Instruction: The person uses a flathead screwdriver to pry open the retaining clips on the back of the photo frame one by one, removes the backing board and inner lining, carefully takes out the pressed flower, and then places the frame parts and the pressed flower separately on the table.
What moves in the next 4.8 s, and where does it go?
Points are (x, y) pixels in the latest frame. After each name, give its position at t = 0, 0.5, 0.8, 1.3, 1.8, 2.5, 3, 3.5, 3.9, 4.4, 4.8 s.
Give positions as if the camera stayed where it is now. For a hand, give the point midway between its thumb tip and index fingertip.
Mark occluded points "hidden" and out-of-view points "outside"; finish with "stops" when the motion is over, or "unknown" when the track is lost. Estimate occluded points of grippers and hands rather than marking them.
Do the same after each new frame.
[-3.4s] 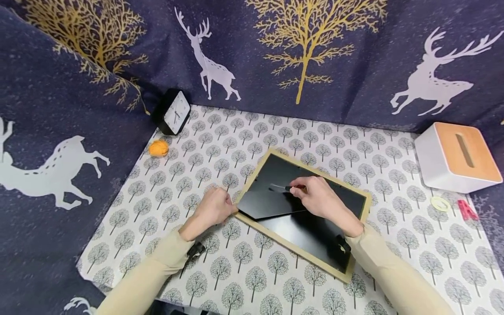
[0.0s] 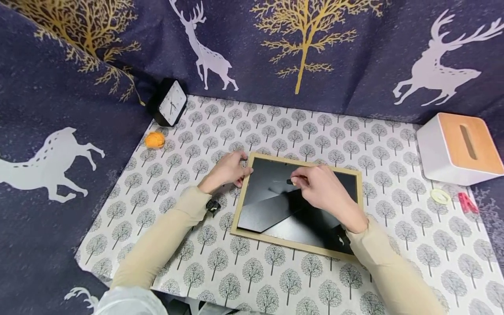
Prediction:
wooden photo frame with black backing: (299, 206) (299, 207) (294, 203) (289, 209) (288, 210) (295, 202) stops
yellow-handled flathead screwdriver: (292, 181) (299, 181) (299, 180) (298, 180) (298, 182) (289, 188) (280, 201) (278, 204) (276, 206) hidden hidden
left hand: (249, 165) (253, 163) (241, 171) (232, 181) (238, 184) (245, 202) (251, 215) (252, 215) (252, 215) (253, 214) (254, 206)
right hand: (294, 179) (299, 180) (299, 180) (298, 180) (298, 182) (289, 188) (281, 200) (279, 205) (276, 206) (273, 200) (254, 192)

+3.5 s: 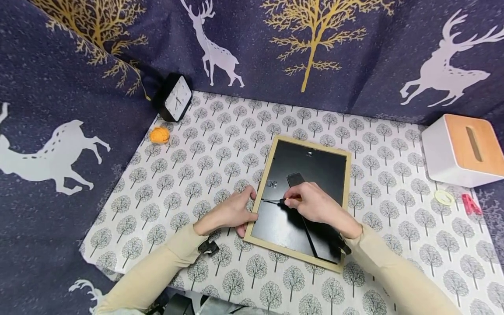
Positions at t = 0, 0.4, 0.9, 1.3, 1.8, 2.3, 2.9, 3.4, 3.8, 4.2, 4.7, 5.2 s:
yellow-handled flathead screwdriver: (283, 202) (282, 204) hidden hidden hidden (282, 188) (304, 186) (300, 177) (288, 173) (285, 170) (284, 170) (275, 164)
left hand: (256, 212) (257, 212) (258, 211) (259, 203) (258, 207) (256, 202) (266, 167) (265, 170) (262, 178) stops
right hand: (284, 203) (281, 204) (279, 198) (260, 189) (259, 192) (285, 190) (301, 188) (301, 177) (288, 174) (284, 170) (284, 170) (280, 165)

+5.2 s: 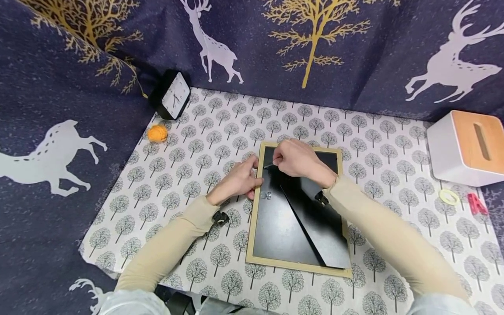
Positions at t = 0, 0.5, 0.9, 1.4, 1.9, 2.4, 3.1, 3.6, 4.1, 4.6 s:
yellow-handled flathead screwdriver: (275, 164) (280, 165) (284, 166) (290, 168) (304, 172) (307, 176) (309, 176) (304, 175) (296, 175) (283, 181)
left hand: (261, 176) (261, 175) (260, 175) (259, 173) (249, 175) (240, 176) (245, 159) (242, 170) (239, 191) (247, 207)
right hand: (280, 164) (265, 157) (268, 160) (290, 167) (303, 173) (306, 177) (306, 178) (302, 176) (295, 175) (282, 182)

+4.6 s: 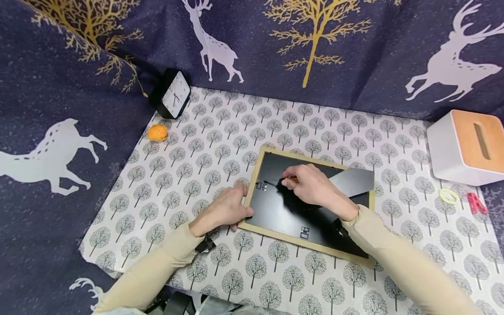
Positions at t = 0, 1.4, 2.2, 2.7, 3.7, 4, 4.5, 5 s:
yellow-handled flathead screwdriver: (283, 180) (272, 184) hidden hidden (276, 187) (303, 187) (387, 206) (425, 235)
left hand: (248, 206) (252, 201) (249, 206) (252, 199) (251, 201) (252, 191) (259, 164) (263, 161)
right hand: (282, 181) (272, 188) (245, 180) (263, 184) (280, 188) (303, 188) (382, 206) (423, 234)

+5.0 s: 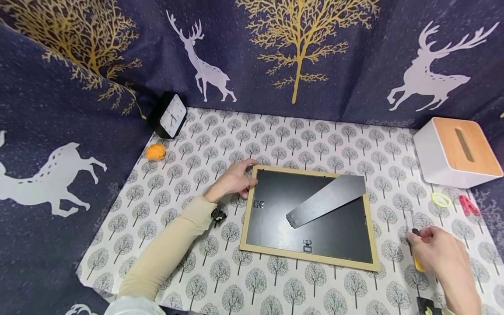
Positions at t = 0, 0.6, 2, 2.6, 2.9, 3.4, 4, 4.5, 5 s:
wooden photo frame with black backing: (310, 215) (310, 215) (310, 215) (309, 214) (309, 213) (307, 216) (303, 223) (302, 223) (299, 223)
left hand: (257, 173) (257, 174) (258, 174) (255, 177) (253, 179) (248, 191) (243, 227) (255, 219) (253, 226)
right hand: (415, 237) (415, 247) (372, 265) (373, 260) (373, 255) (370, 252) (356, 235) (348, 222) (342, 222)

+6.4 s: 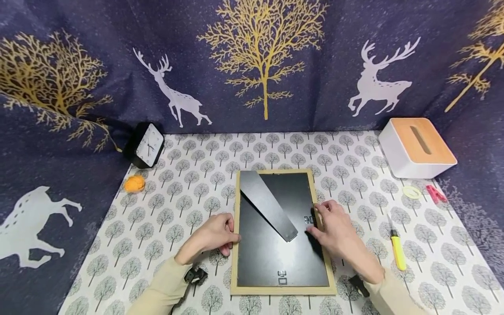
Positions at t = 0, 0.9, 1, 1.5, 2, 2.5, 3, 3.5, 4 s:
right hand: (309, 218) (291, 235) (291, 235) (298, 266) (292, 242) (290, 238) (291, 236) (291, 232) (309, 237)

